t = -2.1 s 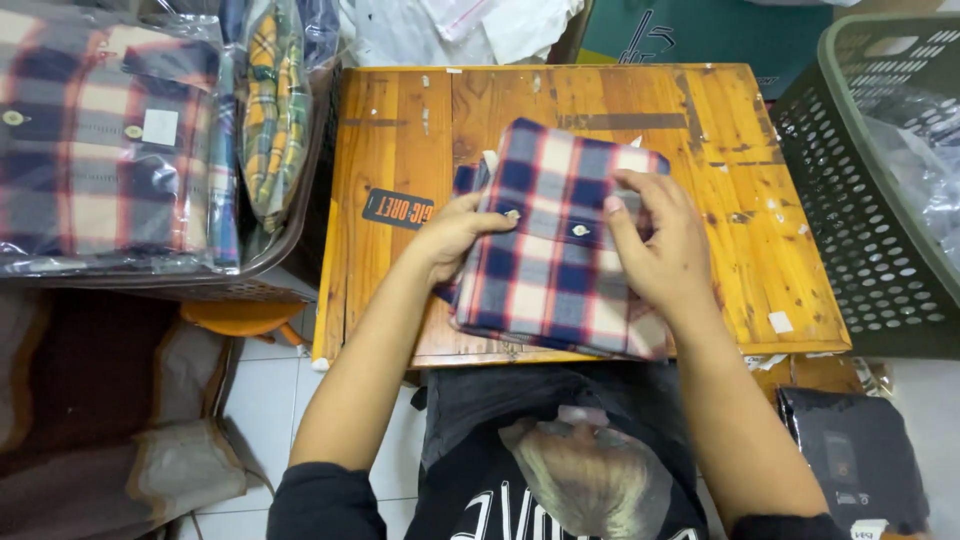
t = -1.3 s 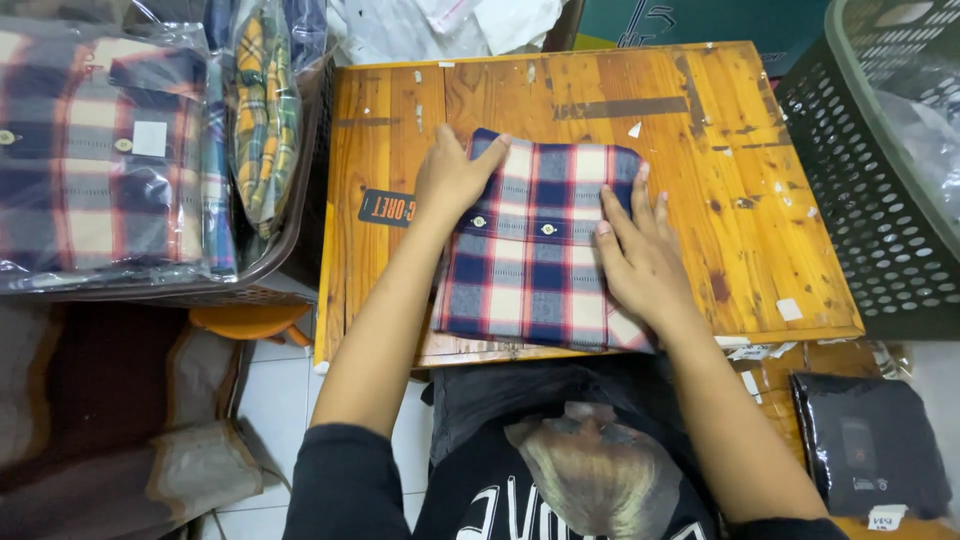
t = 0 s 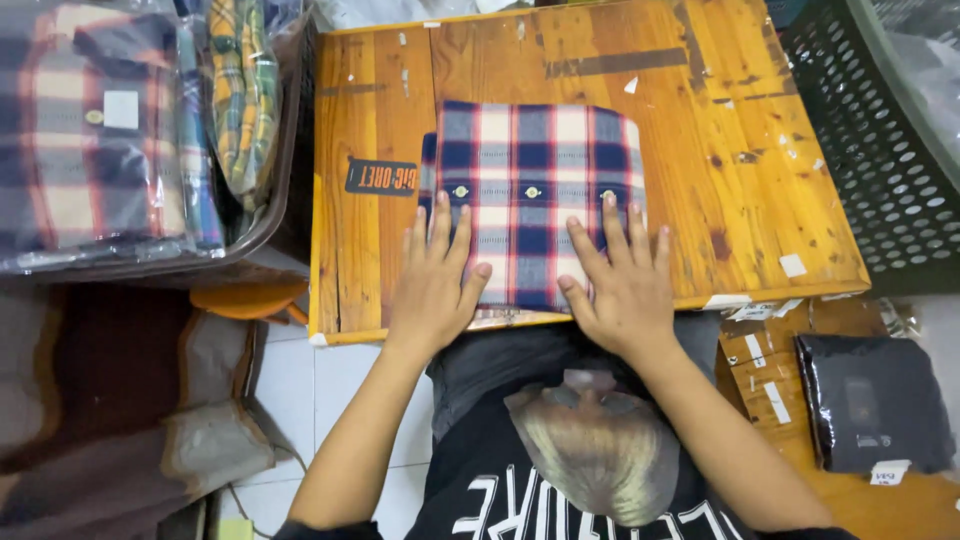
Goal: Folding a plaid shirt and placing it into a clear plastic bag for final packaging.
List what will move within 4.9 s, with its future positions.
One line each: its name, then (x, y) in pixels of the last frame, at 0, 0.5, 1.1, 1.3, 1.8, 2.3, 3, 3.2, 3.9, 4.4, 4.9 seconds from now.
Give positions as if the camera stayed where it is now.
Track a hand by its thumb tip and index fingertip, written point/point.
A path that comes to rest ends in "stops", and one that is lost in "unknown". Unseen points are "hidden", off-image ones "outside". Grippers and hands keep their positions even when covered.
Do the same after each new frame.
folded navy, red and cream plaid shirt: (535, 207) (562, 213) (565, 215) (564, 216) (560, 211) (559, 218) (558, 223) (560, 222) (562, 233) (566, 235) (570, 229)
left hand: (488, 266)/(469, 210) (543, 332)/(488, 260) (507, 332)/(484, 279) (513, 328)/(495, 284) (522, 324)/(507, 299) (490, 326)/(509, 318) (517, 351)/(525, 347) (510, 354)/(520, 350) (504, 368)/(494, 360) (465, 194)/(450, 143) (463, 180)/(445, 161)
right hand: (563, 279)/(570, 223) (558, 332)/(547, 257) (574, 305)/(544, 273) (571, 321)/(542, 277) (570, 281)/(537, 260) (573, 304)/(541, 281) (567, 322)/(528, 299) (562, 354)/(534, 301) (609, 169)/(596, 135) (583, 102)/(570, 99) (594, 107)/(587, 113)

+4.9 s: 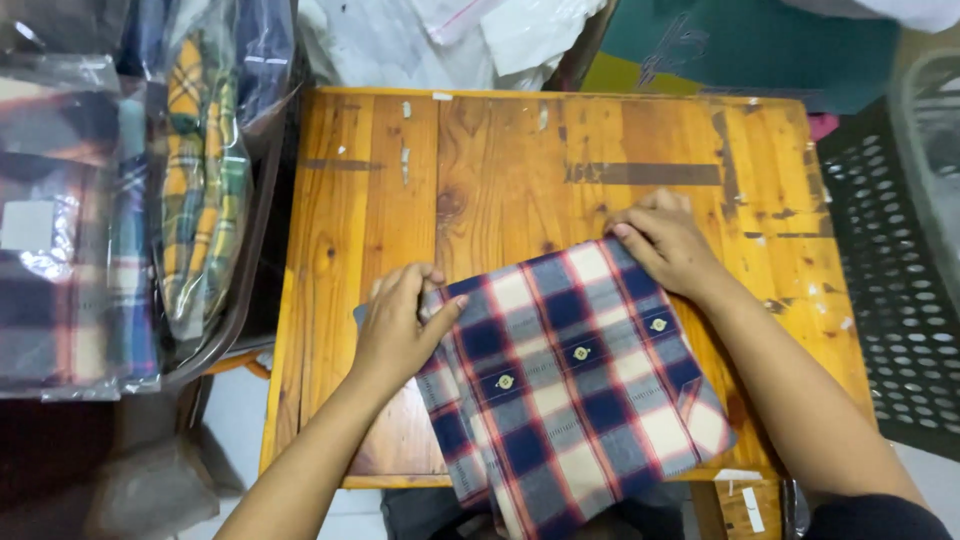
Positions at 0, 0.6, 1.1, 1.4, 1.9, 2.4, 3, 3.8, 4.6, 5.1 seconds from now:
folded navy, red and cream plaid shirt: (578, 378) (558, 387) (576, 412) (580, 448) outside (645, 465) (564, 371) (569, 408) (595, 472) (592, 446)
left hand: (461, 310)/(442, 283) (544, 436)/(489, 343) (490, 427)/(420, 370) (474, 467)/(434, 402) (452, 534)/(400, 476) (490, 406)/(479, 355) (484, 394)/(454, 340) (514, 528)/(501, 481) (530, 444)/(540, 384) (502, 368)/(512, 349)
right hand: (618, 230)/(607, 231) (600, 368)/(592, 308) outside/(494, 489) outside/(493, 530) outside (800, 329)/(783, 299) (655, 377)/(673, 324) (624, 474)/(625, 420) (614, 372)/(597, 345) (624, 424)/(605, 401)

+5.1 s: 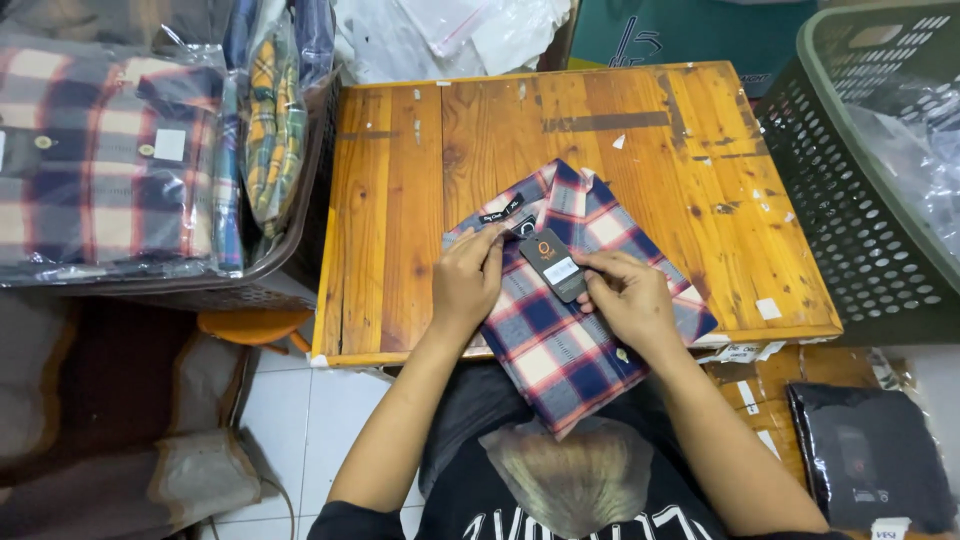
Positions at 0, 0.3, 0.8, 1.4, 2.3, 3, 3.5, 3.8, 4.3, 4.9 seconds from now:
folded navy, red and cream plaid shirt: (573, 297) (572, 302) (566, 301) (563, 303) (580, 299) (574, 308) (553, 318) (558, 321) (560, 315) (555, 330)
left hand: (498, 243)/(505, 227) (534, 286)/(530, 252) (551, 321)/(548, 261) (570, 320)/(545, 240) (518, 284)/(501, 221) (516, 404)/(508, 396) (479, 404)/(487, 386) (469, 402)/(464, 375) (482, 401)/(489, 390) (474, 392)/(447, 383)
right hand: (596, 276)/(579, 258) (561, 295)/(552, 283) (572, 265)/(565, 235) (560, 265)/(569, 263) (552, 326)/(538, 298) (701, 356)/(720, 323) (657, 394)/(643, 388) (645, 393)/(634, 385) (654, 391)/(644, 385) (672, 378)/(693, 353)

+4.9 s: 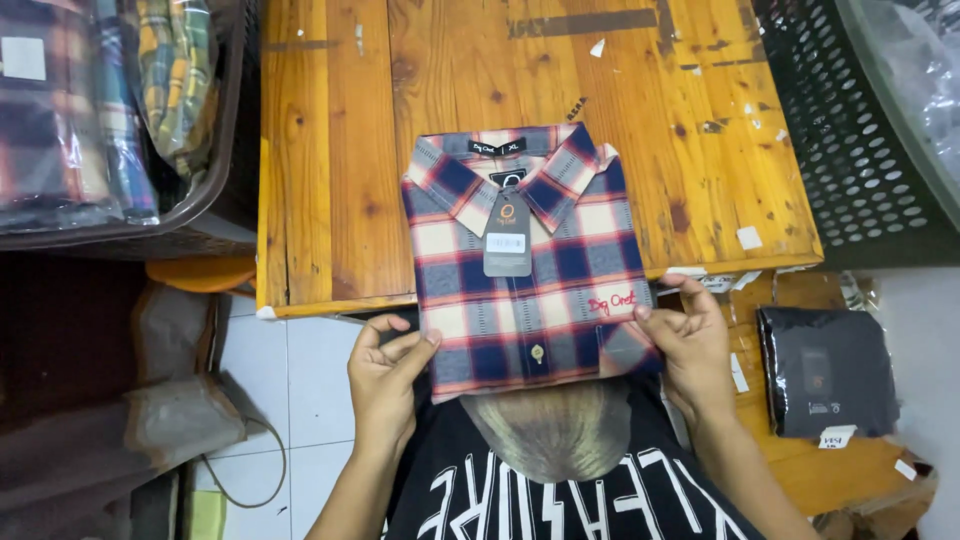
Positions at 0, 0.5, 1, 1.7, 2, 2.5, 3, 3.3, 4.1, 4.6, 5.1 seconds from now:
folded navy, red and cream plaid shirt: (526, 264) (518, 164) stops
left hand: (435, 335)/(407, 327) (432, 210)/(426, 225) (434, 219)/(415, 209) (460, 238)/(404, 191) (344, 207)/(306, 170) (156, 142)/(140, 103) (163, 139)/(125, 108) (171, 143)/(136, 121) (373, 15)/outside (367, 24)/outside (375, 24)/(351, 0)
right hand: (645, 311)/(668, 283) (623, 188)/(634, 167) (617, 199)/(648, 150) (563, 208)/(571, 157) (533, 147)/(535, 107) (398, 72)/(376, 23) outside outside outside (898, 62)/(936, 32) (913, 10)/(871, 45)

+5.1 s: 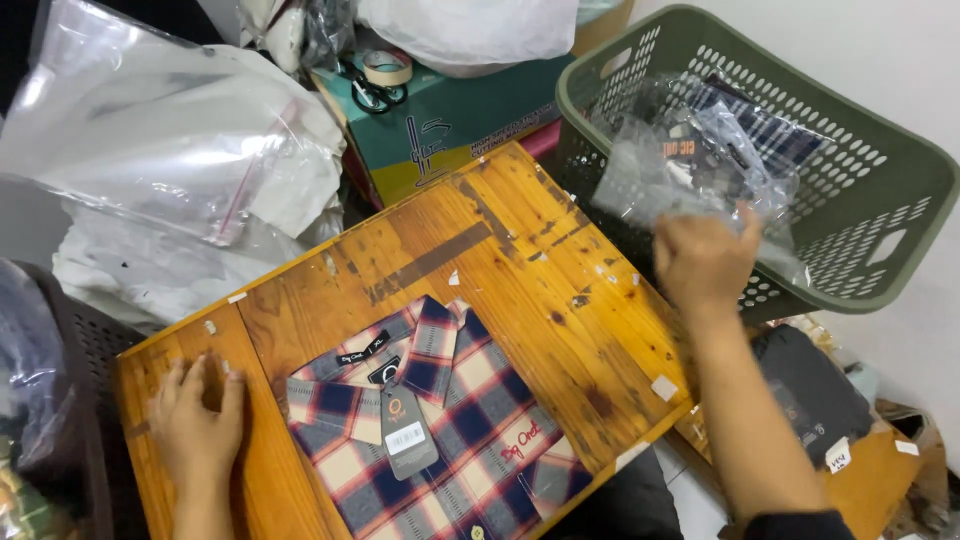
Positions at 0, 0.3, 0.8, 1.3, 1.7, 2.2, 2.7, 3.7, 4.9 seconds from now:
clear plastic bag: (693, 187) (575, 259) (420, 456) (417, 525) (421, 515) (421, 508) (415, 507) (434, 520) (421, 508)
white size sticker: hidden (589, 186) (376, 371) (336, 458) (307, 504) (327, 489) (324, 492) (387, 396) (685, 479)
left hand: (236, 375)/(205, 359) (342, 367)/(340, 337) (342, 442)/(301, 397) outside/(220, 496) (349, 486)/(324, 439) (357, 488)/(326, 437) (354, 488)/(326, 436) (362, 491)/(327, 442) (351, 501)/(307, 454)
right hand: (664, 210)/(652, 233) (531, 392)/(543, 370) outside (368, 415)/(345, 396) (352, 433)/(338, 432) (370, 435)/(362, 437) (369, 430)/(358, 440) (434, 314)/(421, 332) (678, 431)/(671, 432)

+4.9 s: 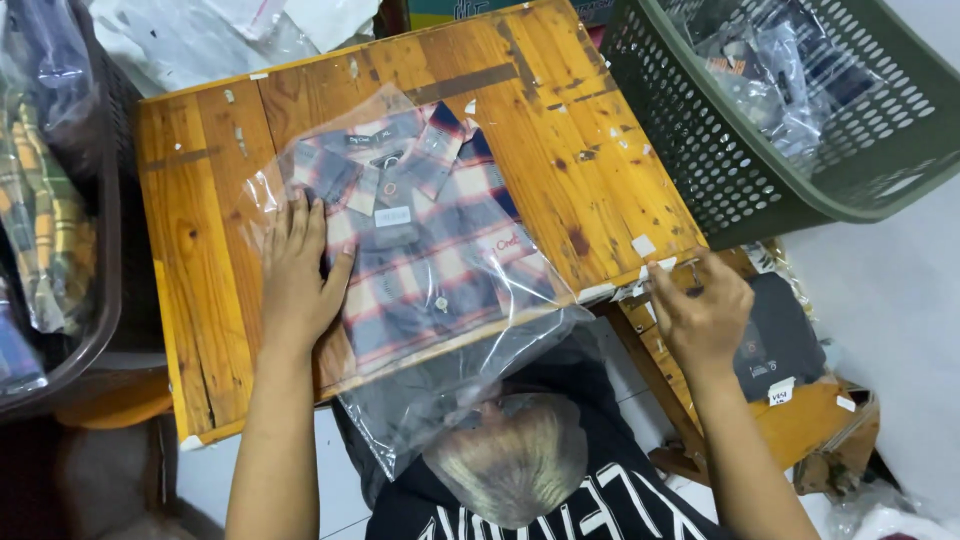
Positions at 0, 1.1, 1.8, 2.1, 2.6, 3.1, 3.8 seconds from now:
folded navy, red and cream plaid shirt: (420, 240) (420, 240) (425, 228) (425, 228) (574, 213) (526, 251) (476, 242)
clear plastic bag: (413, 278) (451, 255) (309, 199) (315, 187) (280, 181) (291, 145) (280, 147)
white size sticker: (660, 270) (623, 292) (623, 292) (623, 292) hidden hidden hidden
left hand: (352, 252)/(320, 204) (270, 239)/(268, 250) (358, 364)/(372, 299) (369, 314)/(372, 254) (379, 253)/(351, 195) (390, 166)/(372, 145) (367, 143)/(384, 145)
right hand: (659, 275)/(654, 272) (614, 206)/(618, 164) (483, 189)/(508, 174) (473, 181)/(493, 179) (613, 156)/(608, 114) (503, 164)/(489, 154) (441, 142)/(428, 126)

